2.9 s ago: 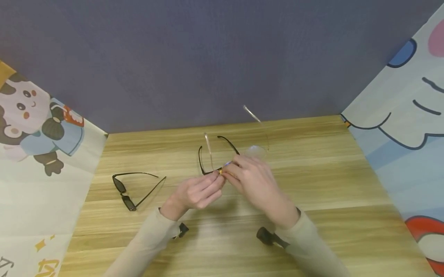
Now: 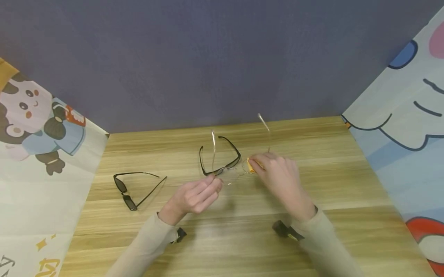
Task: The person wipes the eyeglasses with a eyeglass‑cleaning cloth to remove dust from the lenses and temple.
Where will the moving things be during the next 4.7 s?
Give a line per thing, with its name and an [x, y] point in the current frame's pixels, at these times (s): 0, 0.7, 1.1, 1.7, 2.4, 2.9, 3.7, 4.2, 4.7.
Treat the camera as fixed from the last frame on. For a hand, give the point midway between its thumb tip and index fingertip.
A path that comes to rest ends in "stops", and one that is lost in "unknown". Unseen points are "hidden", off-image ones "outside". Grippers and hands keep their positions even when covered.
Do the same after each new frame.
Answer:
thin gold wire-frame eyeglasses: [241, 172] [241, 174] [240, 172] [239, 174] [240, 176] [239, 167] [221, 138] [211, 130] [212, 131]
yellow cleaning cloth: [252, 165] [252, 167] [251, 167] [257, 165] [258, 167] [259, 164] [257, 165] [241, 167] [223, 164]
left hand: [220, 185] [222, 183] [223, 182] [220, 182] [219, 185] [221, 182] [208, 165] [206, 158] [210, 161]
right hand: [253, 160] [252, 162] [252, 161] [258, 160] [258, 161] [259, 158] [255, 160] [239, 163] [225, 167]

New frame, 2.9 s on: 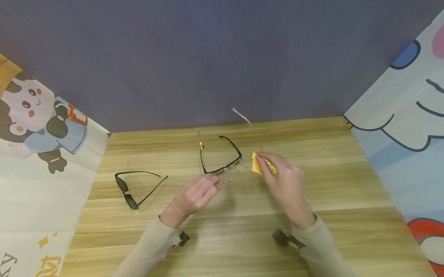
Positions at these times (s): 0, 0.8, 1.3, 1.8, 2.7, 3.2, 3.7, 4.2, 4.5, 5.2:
thin gold wire-frame eyeglasses: [239, 167] [222, 137] [212, 130] [213, 130] [211, 132] [207, 132] [205, 132] [205, 133] [209, 134] [205, 135]
yellow cleaning cloth: [260, 164] [258, 164] [242, 167] [224, 164] [231, 165] [232, 165] [240, 163] [235, 168] [228, 168] [238, 166]
left hand: [221, 182] [208, 164] [207, 158] [210, 160] [219, 165] [212, 162] [211, 163] [212, 166] [216, 166] [204, 165]
right hand: [259, 158] [256, 159] [240, 163] [225, 167] [232, 167] [234, 167] [243, 164] [234, 169] [228, 170] [240, 166]

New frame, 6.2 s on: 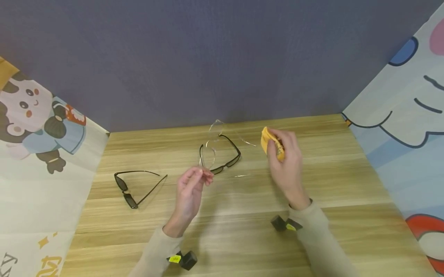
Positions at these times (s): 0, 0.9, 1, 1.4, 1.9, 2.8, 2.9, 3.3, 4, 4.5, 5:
thin gold wire-frame eyeglasses: [209, 143] [221, 155] [221, 155] [225, 158] [220, 155] [228, 155] [228, 157] [233, 160] [228, 157] [219, 154] [198, 151]
yellow cleaning cloth: [271, 142] [245, 133] [243, 137] [243, 139] [251, 140] [258, 136] [256, 136] [252, 135] [255, 139] [261, 142] [264, 152]
left hand: [206, 173] [209, 185] [209, 185] [211, 182] [207, 180] [218, 179] [219, 179] [221, 180] [216, 177] [206, 176] [187, 176]
right hand: [272, 135] [247, 128] [244, 132] [247, 134] [253, 136] [260, 132] [259, 132] [257, 132] [258, 136] [264, 139] [267, 150]

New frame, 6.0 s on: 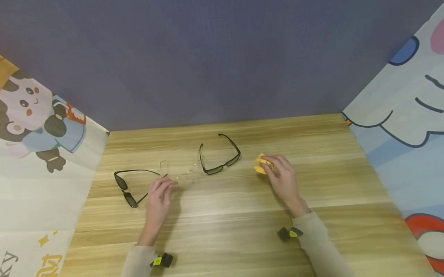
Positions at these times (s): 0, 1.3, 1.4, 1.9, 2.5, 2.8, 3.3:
yellow cleaning cloth: [262, 164] [262, 164] [261, 164] [261, 166] [262, 166] [260, 166] [255, 170]
black sunglasses with yellow-green lenses: [225, 165] [225, 165] [225, 165] [225, 165] [227, 165] [228, 166] [238, 163]
left hand: [174, 186] [174, 183] [176, 181] [208, 174] [209, 174] [210, 174] [225, 176]
right hand: [264, 163] [264, 164] [264, 164] [263, 165] [265, 165] [263, 165] [256, 168]

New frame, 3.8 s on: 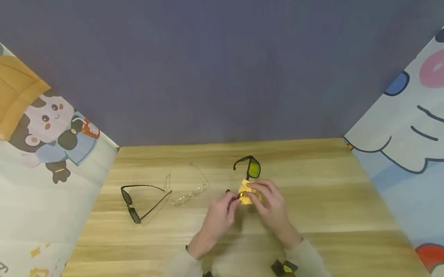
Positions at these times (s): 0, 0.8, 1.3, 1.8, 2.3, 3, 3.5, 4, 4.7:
yellow cleaning cloth: hidden [244, 202] [241, 200] [247, 198] [240, 199] [248, 193] [241, 200] [249, 192] [247, 198]

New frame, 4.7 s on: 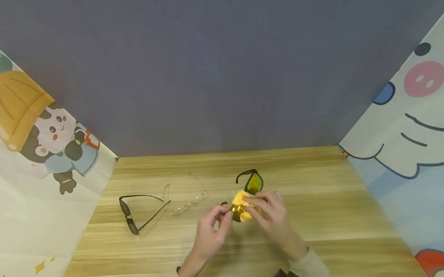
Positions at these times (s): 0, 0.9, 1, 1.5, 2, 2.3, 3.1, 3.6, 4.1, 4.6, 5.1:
yellow cleaning cloth: [243, 205] [262, 188] [260, 189] [260, 191] [264, 185] [255, 191] [259, 187] [261, 189] [267, 185] [271, 183] [259, 192]
black sunglasses with yellow-green lenses: [246, 195] [246, 200] [247, 200] [247, 199] [248, 201] [245, 199] [249, 200] [248, 200] [249, 205] [253, 203] [254, 200]
left hand: [235, 217] [234, 221] [235, 222] [234, 221] [235, 223] [233, 221] [236, 223] [236, 221] [237, 226] [242, 226] [243, 225]
right hand: [247, 206] [264, 186] [262, 188] [264, 192] [266, 184] [258, 193] [262, 187] [264, 190] [270, 184] [273, 183] [261, 192]

